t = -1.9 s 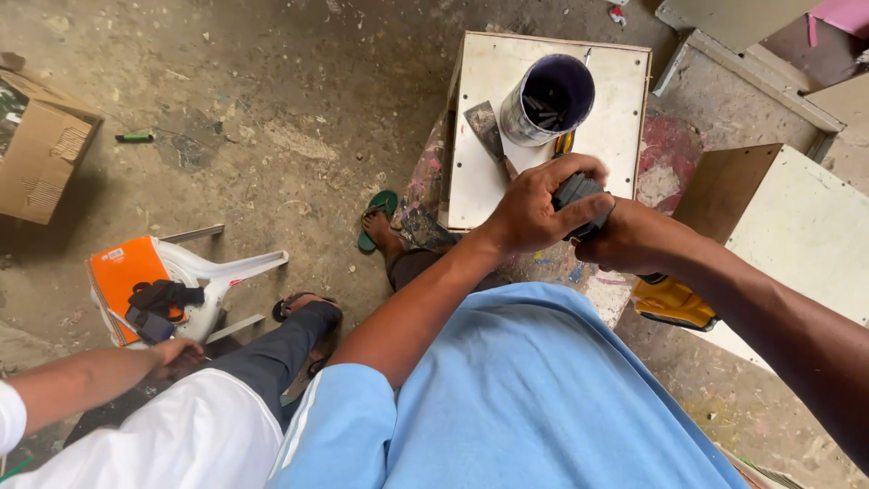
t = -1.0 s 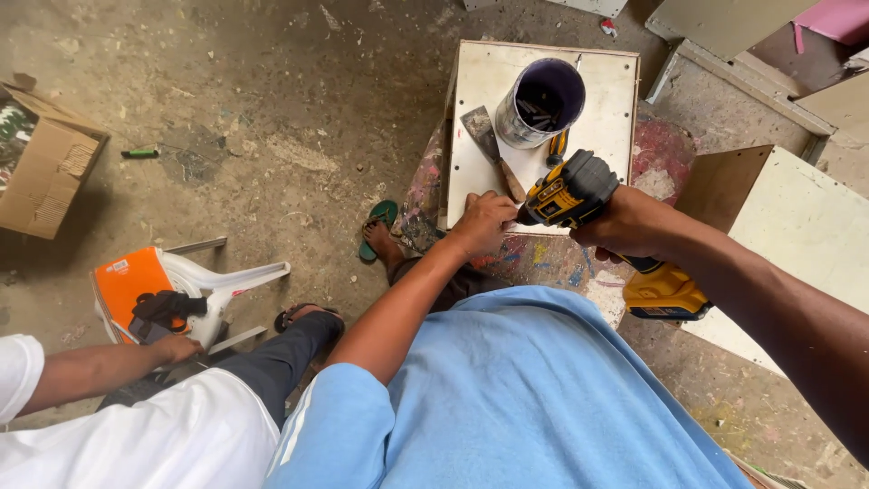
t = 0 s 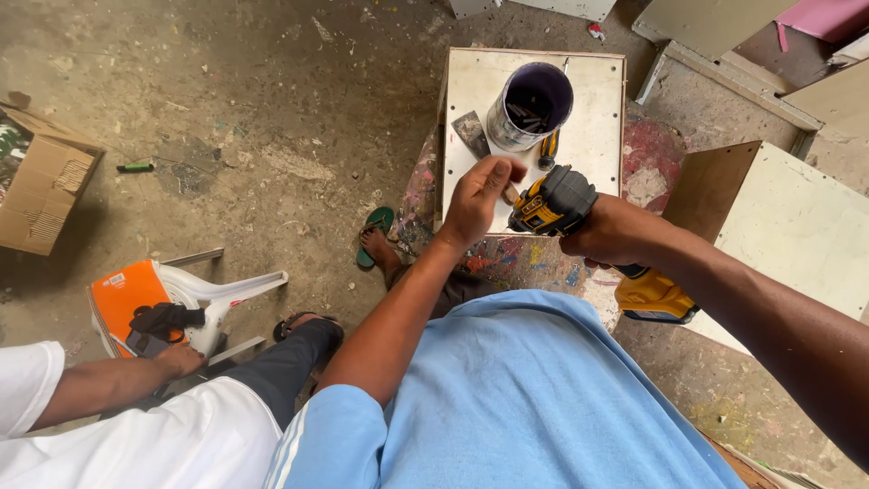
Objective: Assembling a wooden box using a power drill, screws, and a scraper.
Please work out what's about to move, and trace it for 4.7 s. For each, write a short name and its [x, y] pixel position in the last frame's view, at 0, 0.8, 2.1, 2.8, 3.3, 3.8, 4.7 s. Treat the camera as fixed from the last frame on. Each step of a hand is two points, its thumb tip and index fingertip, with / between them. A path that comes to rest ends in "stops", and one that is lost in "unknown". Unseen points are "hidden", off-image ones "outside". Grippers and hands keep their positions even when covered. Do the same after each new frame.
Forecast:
left hand: [511, 168]/[530, 171] [556, 170]/[576, 165] [545, 170]/[571, 166] [544, 164]/[570, 162] stops

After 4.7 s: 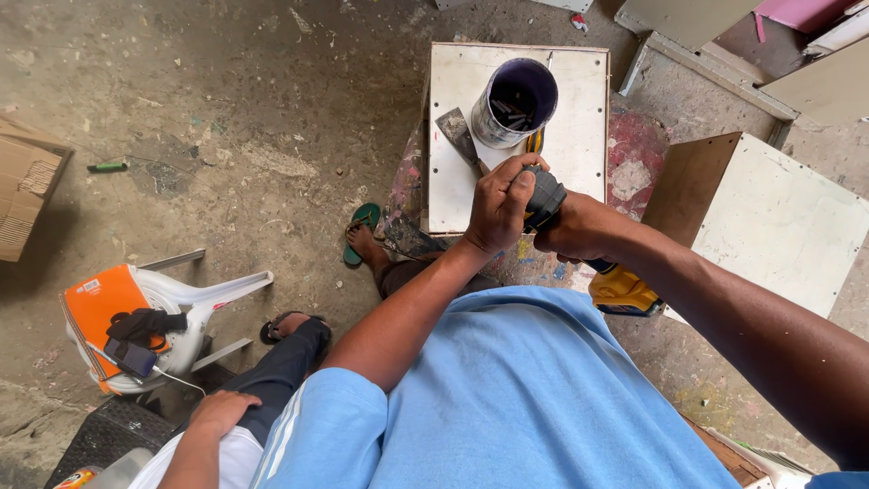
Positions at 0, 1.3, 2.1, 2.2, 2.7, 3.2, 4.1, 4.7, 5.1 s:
right hand: [537, 241]/[542, 230] [540, 240]/[542, 228] [520, 233]/[547, 189] [516, 230]/[553, 173] [537, 240]/[539, 227] stops

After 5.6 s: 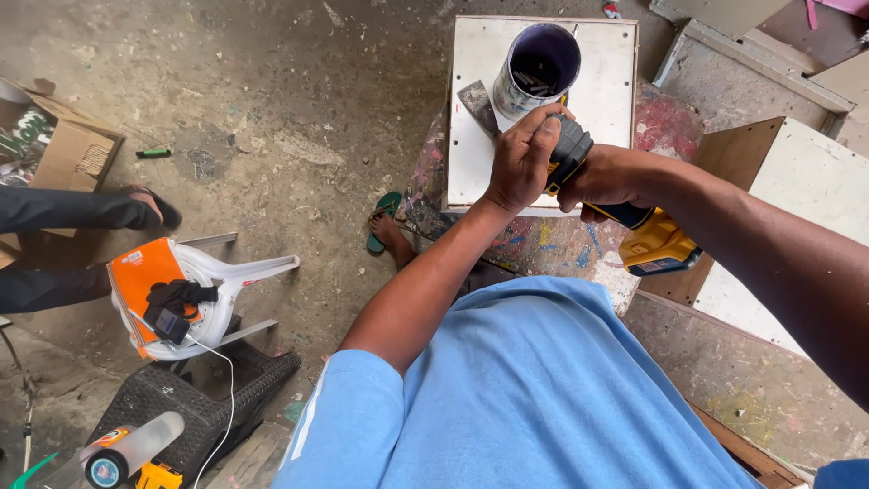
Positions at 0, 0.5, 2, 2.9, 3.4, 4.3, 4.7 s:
yellow and black cordless drill: [606, 196] [603, 211] [647, 153] [623, 117] stops
metal scraper with wooden handle: [485, 115] [485, 115] [485, 115] [498, 115] [544, 156] [521, 227] [519, 223]
left hand: [546, 122]/[571, 118] [555, 138]/[579, 132] [525, 192]/[509, 205] [521, 144]/[495, 154] [524, 192]/[518, 200] [484, 200]/[508, 187] [493, 215]/[514, 195]
right hand: [564, 213]/[562, 200] [562, 222]/[561, 208] [638, 175]/[646, 109] [599, 129]/[603, 91] [521, 157]/[522, 159] [518, 207]/[518, 217] [516, 207]/[514, 221]

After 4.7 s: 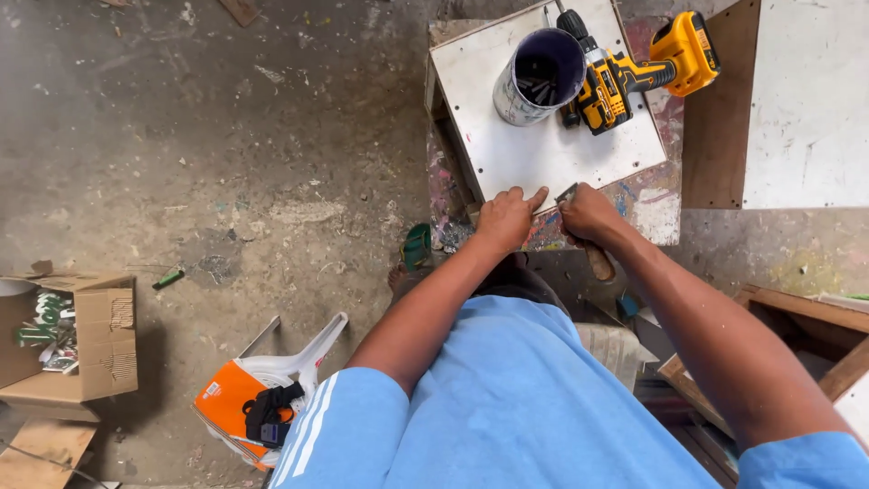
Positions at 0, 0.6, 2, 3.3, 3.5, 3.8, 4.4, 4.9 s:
metal scraper with wooden handle: [585, 232] [572, 232] [559, 238] [602, 189] [583, 233] [631, 232] [606, 230] [576, 238]
right hand: [561, 207]/[564, 221] [555, 204]/[559, 210] [554, 206]/[548, 217] [567, 201]/[563, 201] [562, 193]/[565, 199] [624, 177]/[612, 184] [574, 205]/[581, 214] [561, 206]/[555, 229]

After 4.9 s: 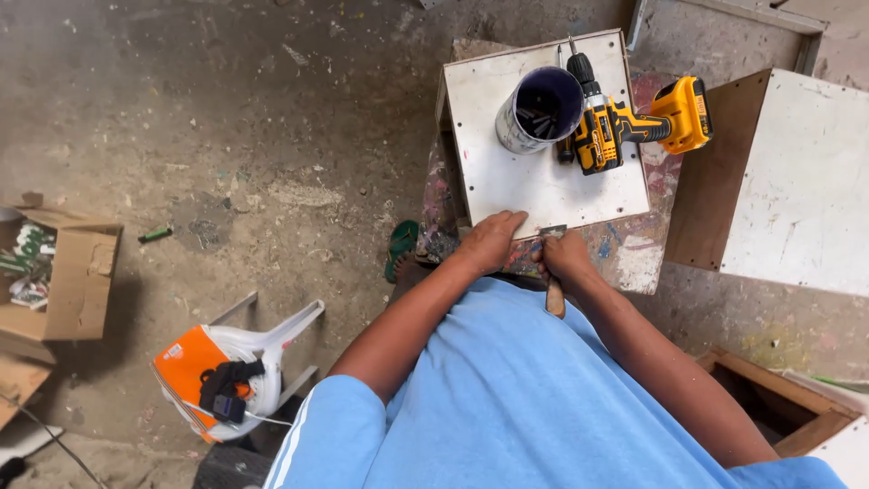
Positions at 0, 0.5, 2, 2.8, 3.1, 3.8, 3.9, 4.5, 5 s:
yellow and black cordless drill: [625, 128] [625, 128] [625, 128] [625, 128] [625, 128] [659, 142] [702, 166] [666, 281] [651, 299]
metal scraper with wooden handle: [554, 270] [554, 222] [592, 223] [507, 202] [511, 174] [517, 185] stops
left hand: [517, 244]/[525, 215] [516, 244]/[528, 220] [516, 246]/[528, 220] [507, 259]/[510, 250] [447, 275]/[438, 260] [490, 252]/[491, 255] [496, 262]/[496, 263] [537, 225]/[547, 232] [542, 231]/[553, 237]
right hand: [545, 237]/[535, 259] [554, 236]/[552, 232] [557, 231]/[540, 229] [484, 187]/[486, 181] [520, 189]/[519, 173] [662, 170]/[669, 128] [692, 192]/[707, 153] [667, 309]/[661, 298] [659, 324]/[649, 269]

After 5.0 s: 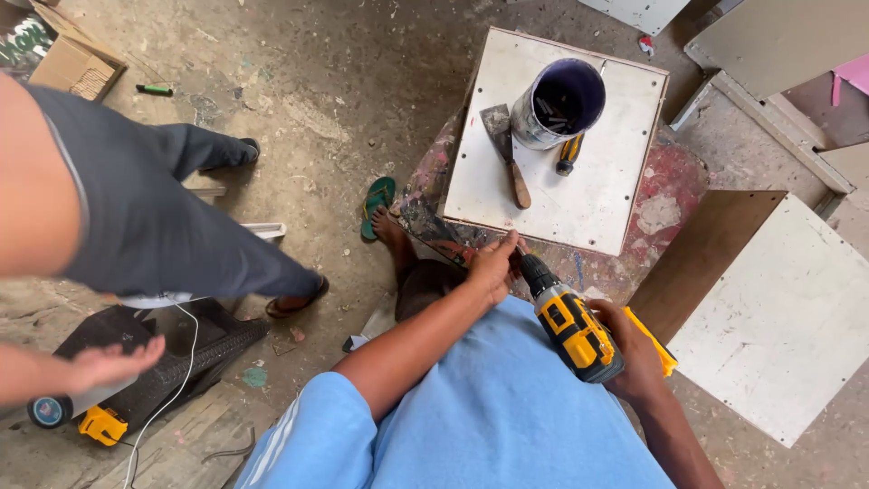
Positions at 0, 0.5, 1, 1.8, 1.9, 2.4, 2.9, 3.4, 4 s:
yellow and black cordless drill: [581, 330] [578, 315] [599, 276] [601, 256] [603, 256] [592, 251] stops
left hand: [513, 231]/[521, 242] [512, 238]/[521, 238] [478, 210]/[491, 220] [567, 186]/[580, 188] [564, 185]/[578, 188] [546, 182]/[563, 185] stops
right hand: [578, 358]/[592, 301] [576, 349]/[583, 298] [567, 290]/[597, 285] [548, 259]/[561, 251] [551, 261]/[564, 254] [553, 256]/[561, 252] [554, 254]/[559, 247] [552, 256]/[555, 241] [554, 253]/[558, 239]

